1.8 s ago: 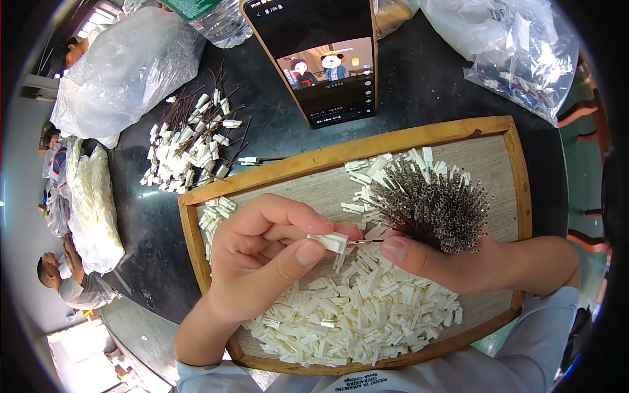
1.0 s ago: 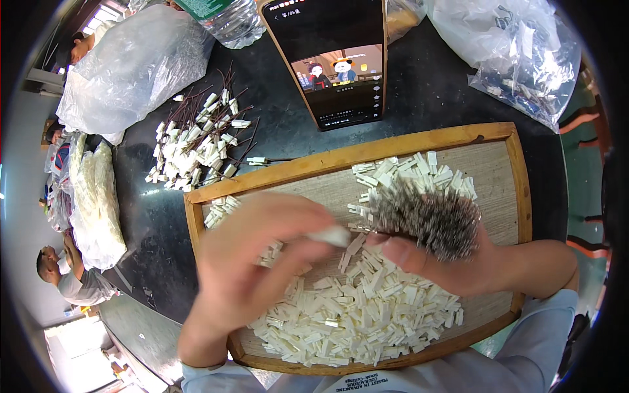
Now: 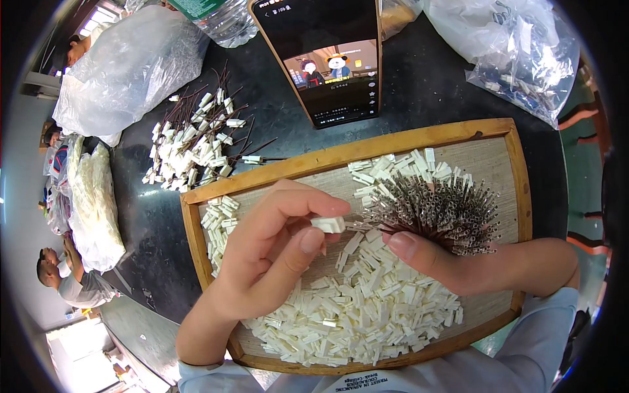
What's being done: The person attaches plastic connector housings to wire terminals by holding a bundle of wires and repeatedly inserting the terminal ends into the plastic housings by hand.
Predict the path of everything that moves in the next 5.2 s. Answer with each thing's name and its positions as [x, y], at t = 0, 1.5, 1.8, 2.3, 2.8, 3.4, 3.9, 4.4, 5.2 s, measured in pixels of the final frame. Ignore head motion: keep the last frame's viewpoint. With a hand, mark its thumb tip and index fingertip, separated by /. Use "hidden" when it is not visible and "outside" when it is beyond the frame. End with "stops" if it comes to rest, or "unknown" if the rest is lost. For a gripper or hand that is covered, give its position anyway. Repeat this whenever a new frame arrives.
bundle of brown wires with metal terminals: [435, 214] [431, 195] [432, 198] [442, 201] [435, 187] [439, 194] [439, 192] [441, 208] [431, 228]
white plastic connector housing: hidden hidden [326, 218] [344, 243] [190, 160] [221, 136] stops
white plastic connector housing: hidden hidden hidden hidden hidden hidden hidden [318, 228] [362, 249]
left hand: [320, 234]/[333, 210] [344, 250]/[364, 227] [314, 229]/[327, 202] [333, 248]/[351, 220] [215, 189]/[215, 159] [347, 244]/[358, 224] [333, 241]/[340, 217] [309, 235]/[301, 220] [348, 261]/[357, 241]
right hand: [394, 248]/[383, 232] [395, 231]/[382, 217] [391, 234]/[381, 222] [392, 242]/[386, 226] [395, 227]/[383, 208] [394, 233]/[384, 218] [400, 234]/[391, 211] [391, 246]/[382, 231] [386, 264]/[373, 241]

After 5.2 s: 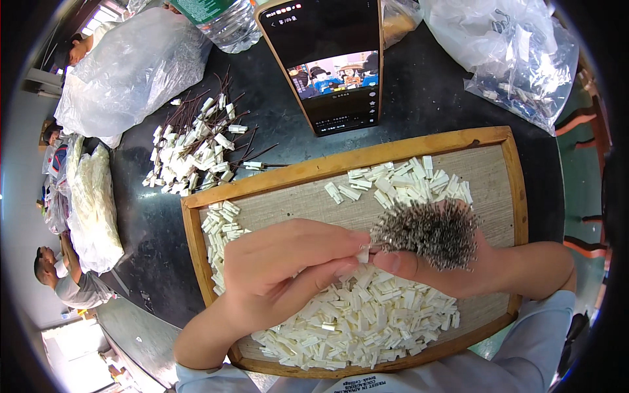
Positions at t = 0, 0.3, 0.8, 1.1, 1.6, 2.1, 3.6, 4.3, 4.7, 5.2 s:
bundle of brown wires with metal terminals: [429, 234] [426, 243] [432, 200] [431, 199] [439, 211] [436, 217] [424, 208] [435, 200] [435, 209] [430, 213]
white plastic connector housing: hidden hidden hidden hidden [321, 237] [354, 251] hidden hidden [322, 228] [343, 252]
brown wire with metal terminal: hidden hidden hidden hidden [379, 240] [380, 248] [362, 241] [389, 270] [372, 238] [373, 245]
left hand: [349, 266]/[357, 247] [353, 281]/[360, 259] [253, 193]/[254, 161] [316, 242]/[333, 203] [307, 230]/[321, 217] [341, 261]/[344, 231] [362, 287]/[374, 283] [367, 295]/[379, 291] [318, 247]/[294, 178] [348, 272]/[329, 210]
right hand: [385, 269]/[372, 247] [392, 276]/[377, 251] [396, 231]/[387, 223] [397, 233]/[387, 228] [397, 250]/[390, 231] [390, 260]/[380, 242] [388, 237]/[374, 226] [398, 238]/[390, 250] [388, 251]/[388, 247] [387, 253]/[380, 245]

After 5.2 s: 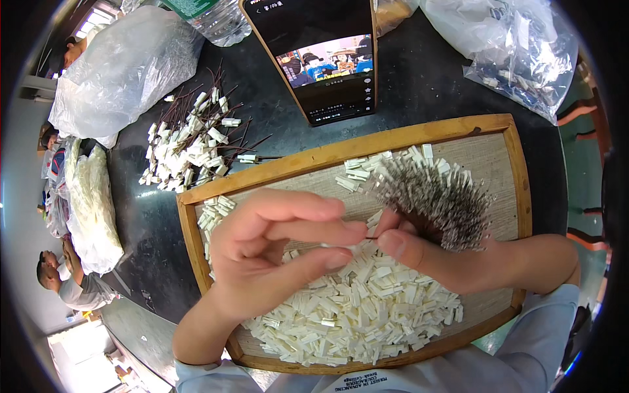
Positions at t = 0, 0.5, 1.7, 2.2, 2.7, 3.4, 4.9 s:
bundle of brown wires with metal terminals: [432, 203] [430, 218] [433, 189] [440, 200] [430, 233] [447, 187] [449, 193]
white plastic connector housing: [339, 246] [348, 253] [232, 155] stops
white plastic connector housing: hidden hidden hidden [343, 247] [364, 262] [200, 166] hidden
left hand: [346, 266]/[324, 201] [342, 265]/[337, 229] [336, 222]/[344, 204] [327, 257]/[325, 239] [347, 277]/[357, 268] [192, 182]/[190, 160] [335, 247]/[347, 208]
right hand: [387, 246]/[379, 237] [384, 259]/[376, 245] [399, 233]/[397, 232] [390, 252]/[385, 239] [392, 277]/[378, 251] [393, 239]/[383, 223] [397, 233]/[392, 220]

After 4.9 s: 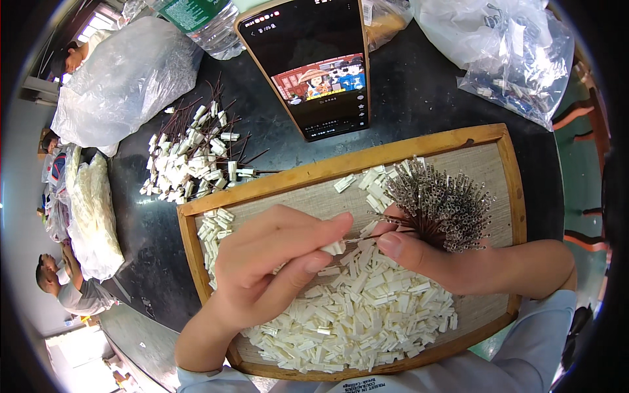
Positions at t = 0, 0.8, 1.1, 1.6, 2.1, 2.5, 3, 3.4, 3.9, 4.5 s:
bundle of brown wires with metal terminals: [437, 206] [432, 220] [434, 216] [444, 196] [435, 190] [422, 194] [423, 215] [423, 235] [423, 203] [434, 198]
white plastic connector housing: [333, 247] [361, 257] [355, 252] [315, 244] hidden hidden hidden hidden hidden hidden
white plastic connector housing: hidden hidden hidden hidden hidden hidden [317, 234] [347, 262] [206, 164] hidden
left hand: [327, 260]/[338, 223] [346, 268]/[353, 244] [347, 265]/[352, 233] [311, 255]/[304, 229] [224, 198]/[206, 160] [335, 232]/[336, 188] [329, 260]/[319, 224] [339, 277]/[344, 249] [219, 172]/[199, 153] [346, 249]/[353, 219]
right hand: [387, 246]/[382, 233] [382, 260]/[375, 241] [381, 257]/[375, 239] [389, 227]/[390, 216] [398, 217]/[387, 219] [393, 227]/[379, 216] [385, 255]/[374, 236] [389, 278]/[370, 250] [389, 234]/[381, 211] [387, 239]/[383, 226]

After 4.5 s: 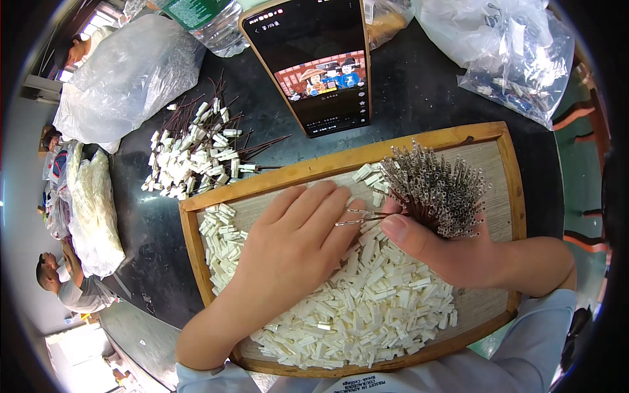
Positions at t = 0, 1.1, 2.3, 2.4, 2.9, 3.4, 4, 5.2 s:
bundle of brown wires with metal terminals: [433, 193] [435, 217] [435, 201] [436, 205] [436, 205] [430, 204] [423, 217] [440, 196]
white plastic connector housing: hidden hidden hidden [331, 212] [344, 241] [337, 231] [354, 254] hidden
left hand: [346, 244]/[354, 214] [340, 264]/[348, 242] [319, 216]/[330, 205] [319, 228]/[322, 208] [330, 249]/[322, 234] [324, 243]/[314, 226] [338, 264]/[330, 264] [321, 243]/[336, 216]
right hand: [388, 233]/[383, 220] [386, 255]/[376, 227] [388, 237]/[383, 209] [386, 244]/[383, 214] [390, 249]/[383, 231] [391, 250]/[382, 229] [381, 264]/[370, 242] [391, 225]/[385, 218]

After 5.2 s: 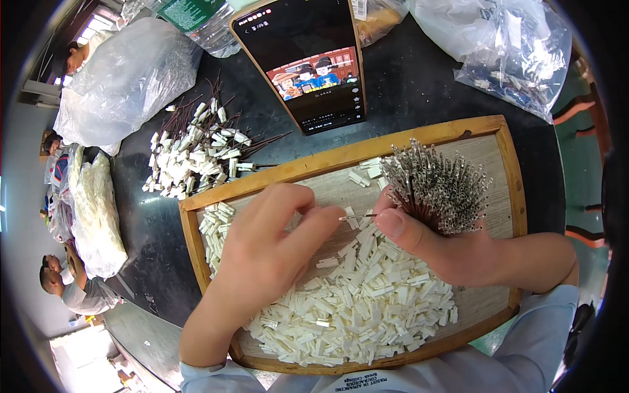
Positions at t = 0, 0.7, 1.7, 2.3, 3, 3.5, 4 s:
bundle of brown wires with metal terminals: [435, 191] [432, 196] [422, 220] [416, 186] [409, 193] [407, 202] [409, 192]
white plastic connector housing: hidden hidden hidden hidden [310, 223] [333, 249] hidden
left hand: [317, 240]/[332, 213] [312, 245]/[314, 213] [343, 260]/[344, 232] [287, 251]/[294, 219] [309, 241]/[306, 211] [333, 266]/[333, 242] [244, 199]/[240, 180]
right hand: [385, 220]/[380, 214] [377, 234]/[369, 220] [374, 258]/[364, 236] [385, 220]/[384, 229] [378, 233]/[378, 228] [375, 253]/[369, 239] [377, 236]/[371, 226]

